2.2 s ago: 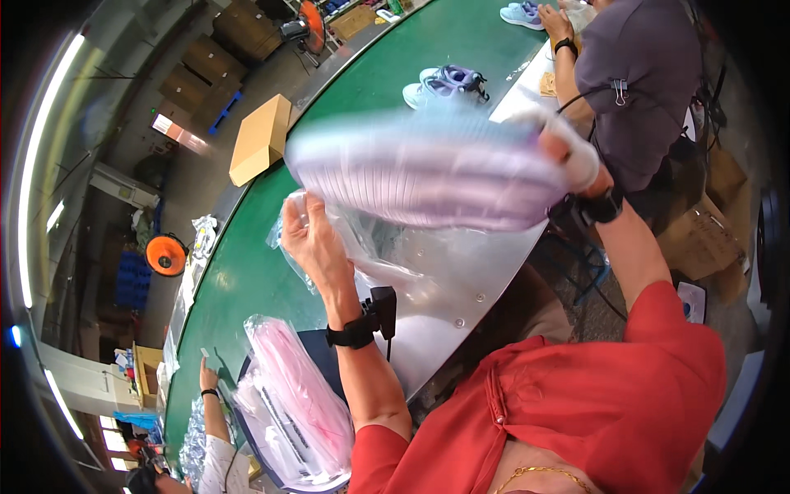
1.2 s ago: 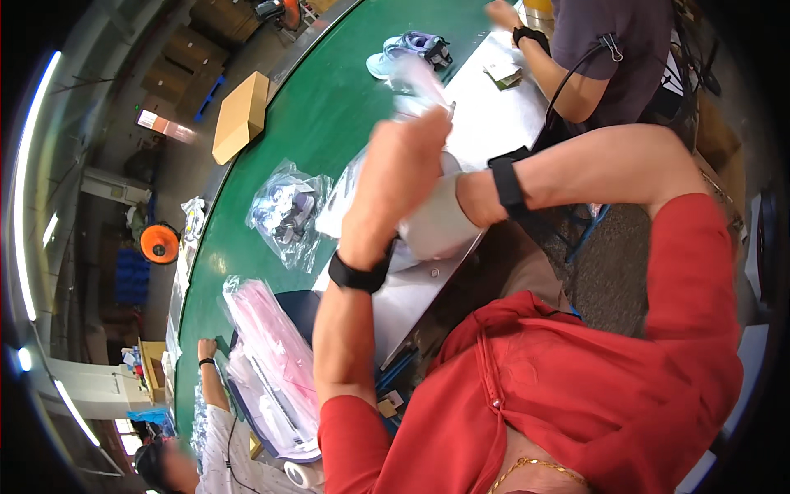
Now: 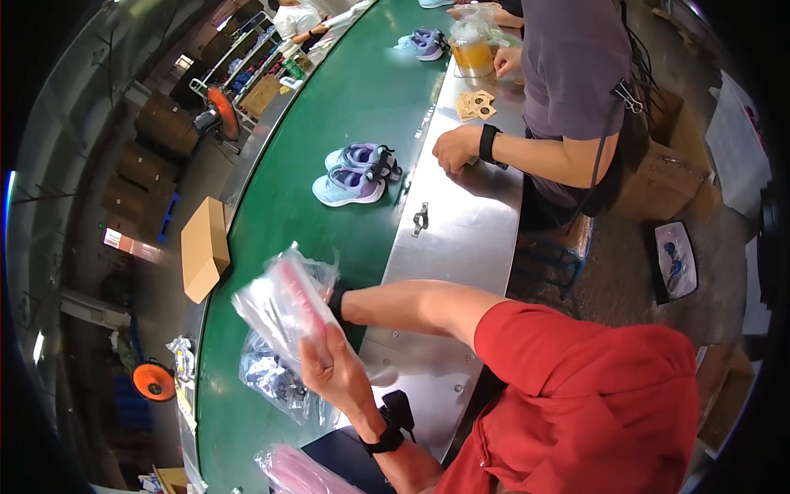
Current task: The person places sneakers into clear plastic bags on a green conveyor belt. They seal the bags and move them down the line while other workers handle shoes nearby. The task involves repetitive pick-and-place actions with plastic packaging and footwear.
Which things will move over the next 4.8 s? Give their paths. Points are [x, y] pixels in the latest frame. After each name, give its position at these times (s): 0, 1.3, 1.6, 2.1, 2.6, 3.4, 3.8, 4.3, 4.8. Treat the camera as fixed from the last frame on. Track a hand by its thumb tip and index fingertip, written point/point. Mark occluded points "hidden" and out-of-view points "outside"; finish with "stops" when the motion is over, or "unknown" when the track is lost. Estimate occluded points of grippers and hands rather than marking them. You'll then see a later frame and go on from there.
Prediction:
pair of blue and purple sneakers: [309, 282] hidden hidden [282, 428] stops
bundle of clear plastic bags: [286, 309] [310, 398] [294, 353] [346, 359] [300, 406] [290, 417] [286, 439] [286, 449] [406, 381]
clear plastic bag: [311, 274] hidden hidden [282, 427] stops
clear plastic bag: hidden [367, 350] [364, 357] [365, 299] [357, 363] [340, 391] [349, 395] [354, 402] [344, 369]
left hand: [325, 329]/[319, 328] [299, 431]/[257, 414] [286, 384]/[282, 361] [364, 402]/[363, 394] [281, 447]/[279, 425] [278, 467]/[281, 451] [289, 462]/[293, 446] [286, 467]/[295, 456] [465, 404]/[465, 409]
right hand: [295, 323]/[294, 308] [401, 273]/[405, 272] [383, 367]/[379, 359] [363, 368]/[340, 354] [372, 327]/[366, 299] [353, 352]/[369, 359] [369, 326]/[375, 338] [374, 327]/[378, 318] [361, 352]/[353, 344]

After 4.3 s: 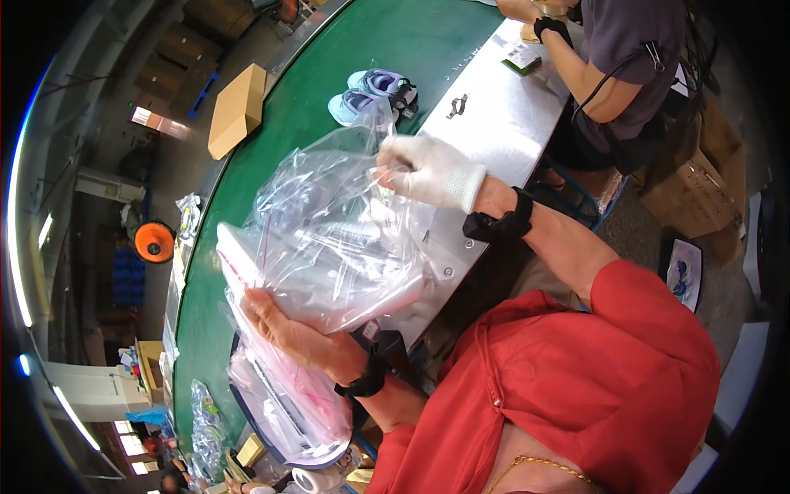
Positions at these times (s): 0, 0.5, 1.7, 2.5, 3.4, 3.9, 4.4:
pair of blue and purple sneakers: [373, 99] [373, 99] [349, 120] [397, 167] [388, 159] [298, 165] [283, 141]
bundle of clear plastic bags: [259, 274] [404, 213] [277, 211] [273, 172] [445, 150] [320, 136] [334, 165]
clear plastic bag: [346, 222] [347, 192] [323, 166] [330, 164] [394, 153] [290, 167] [285, 152]
left hand: [251, 294]/[265, 285] [455, 259]/[454, 268] [255, 212]/[269, 221] [298, 162]/[310, 179] [447, 187]/[437, 196] [348, 174]/[347, 185] [334, 191]/[335, 184]
right hand: [388, 171]/[393, 167] [365, 214]/[359, 205] [356, 128]/[359, 110] [434, 147]/[433, 146] [394, 222]/[395, 206] [325, 196]/[326, 186] [358, 169]/[356, 169]

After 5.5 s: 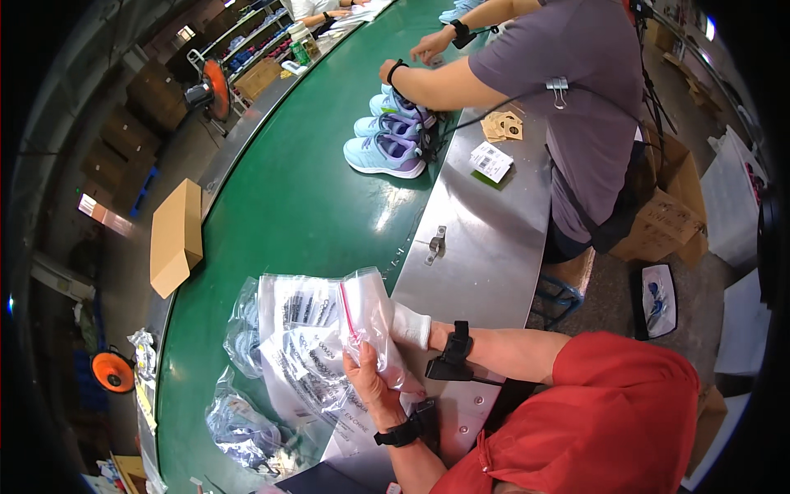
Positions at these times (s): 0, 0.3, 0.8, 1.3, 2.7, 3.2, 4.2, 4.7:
bundle of clear plastic bags: [336, 336] [334, 339] [342, 336] [342, 338] [345, 337] [352, 334] [288, 342] [279, 402]
left hand: [365, 344]/[356, 331] [363, 349]/[355, 334] [385, 347]/[373, 335] [386, 345]/[373, 333] [385, 342]/[373, 329] [393, 331]/[383, 317] [287, 354]/[275, 349] [255, 419]/[244, 391]
right hand: [359, 323]/[357, 326] [359, 328]/[358, 329] [374, 327]/[366, 330] [374, 330]/[368, 332] [374, 319]/[366, 328] [394, 311]/[384, 318] [353, 301]/[347, 318] [301, 439]/[312, 423]

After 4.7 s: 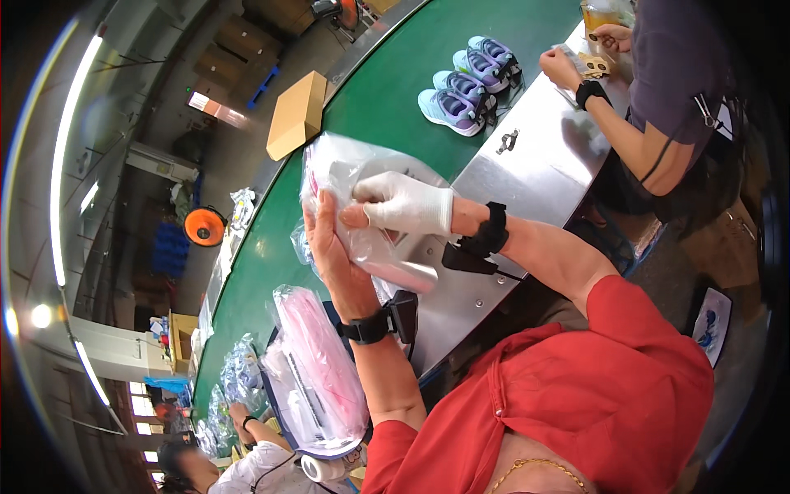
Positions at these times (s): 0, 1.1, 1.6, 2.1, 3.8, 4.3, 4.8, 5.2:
pair of blue and purple sneakers: [456, 103] [456, 103] [456, 103] [442, 117] [435, 214] [363, 211] [318, 210] [330, 204]
bundle of clear plastic bags: [346, 191] [402, 234] [333, 207] [327, 184] [342, 174] [484, 164] [342, 177] [351, 198]
clear plastic bag: [377, 185] [404, 199] [400, 209] [394, 183] [413, 218] [421, 192] [307, 207] [327, 202]
left hand: [324, 197]/[325, 183] [450, 267]/[444, 279] [333, 206]/[338, 222] [311, 188]/[316, 195] [407, 188]/[412, 196] [461, 203]/[444, 211] [367, 202]/[363, 215] [323, 222]/[329, 219]
right hand: [347, 217]/[361, 221] [417, 242]/[400, 228] [434, 245]/[433, 233] [453, 152]/[451, 128] [429, 276]/[422, 270] [416, 263]/[414, 256] [367, 239]/[368, 234] [371, 224]/[378, 223]

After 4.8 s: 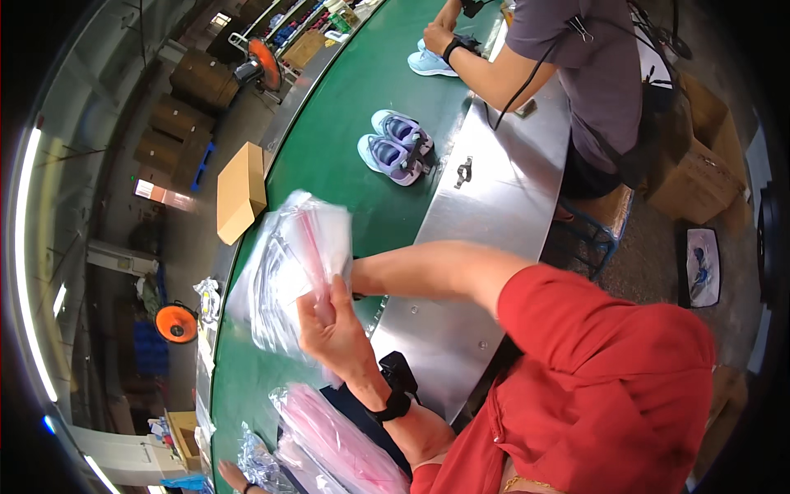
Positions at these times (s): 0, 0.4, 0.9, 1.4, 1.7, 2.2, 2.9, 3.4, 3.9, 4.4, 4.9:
pair of blue and purple sneakers: [395, 147] [395, 147] [395, 147] [395, 147] [395, 147] [368, 169] [382, 153] [445, 270] [463, 349] [420, 254] [431, 250]
bundle of clear plastic bags: [306, 259] [320, 277] [334, 314] [432, 307] [332, 313] [299, 300] [317, 294] [348, 214] [399, 232] [394, 299] [356, 298]
clear plastic bag: [274, 290] [294, 283] [294, 283] [294, 283] [294, 283] [294, 283] [294, 283] [294, 283] [294, 283] [294, 283] hidden
clear plastic bag: hidden hidden [375, 257] [373, 238] [393, 281] [356, 252] [367, 270] [406, 249] [436, 292] [422, 233] [424, 241]
left hand: [341, 281]/[339, 296] [298, 311]/[303, 305] [289, 332]/[299, 332] [505, 339]/[499, 347] [334, 319]/[343, 325] [279, 305]/[292, 314] [299, 274]/[313, 282] [362, 213]/[366, 237] [406, 234]/[398, 248] [425, 328]/[427, 338] [408, 326]/[408, 331]
right hand: [345, 308]/[345, 303] [348, 298]/[354, 292] [422, 201]/[429, 187] [401, 306]/[389, 293] [400, 313]/[390, 302] [380, 198]/[376, 172] [478, 123]/[445, 130] [485, 329]/[479, 306] [498, 391]/[485, 360] [430, 299]/[427, 287] [443, 310]/[448, 291]

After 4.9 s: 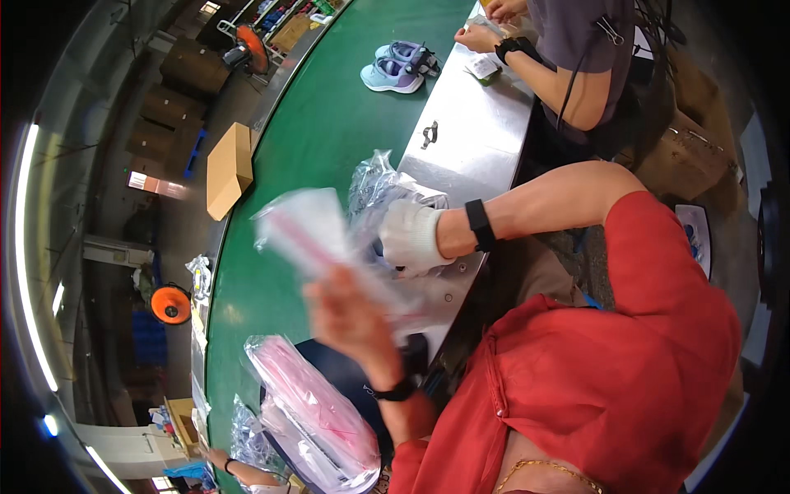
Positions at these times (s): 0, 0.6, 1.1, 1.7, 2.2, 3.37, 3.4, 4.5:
pair of blue and purple sneakers: [393, 204] [303, 211] [297, 226] stops
pair of blue and purple sneakers: [397, 68] [397, 68] [397, 68] [397, 68] [397, 68] [352, 96] [347, 93] [445, 246]
bundle of clear plastic bags: [315, 241] [313, 225] [318, 239] [317, 228] [377, 233] [309, 250] [307, 252] [425, 157]
clear plastic bag: [385, 195] [300, 203] [295, 221] stops
clear plastic bag: hidden hidden hidden [375, 234] [411, 275] [372, 247] [366, 248] [417, 228]
left hand: [362, 267]/[365, 274] [331, 241]/[338, 257] [300, 266]/[289, 254] [316, 257]/[323, 248] [375, 270]/[383, 289] [283, 265]/[287, 263] [281, 264]/[284, 262] [387, 185]/[382, 199]
right hand: [409, 265]/[415, 247] [320, 260]/[313, 249] [340, 269]/[350, 261] [361, 263]/[352, 253] [366, 261]/[358, 257] [354, 115]/[372, 110] [353, 110]/[373, 110] [447, 316]/[429, 294]

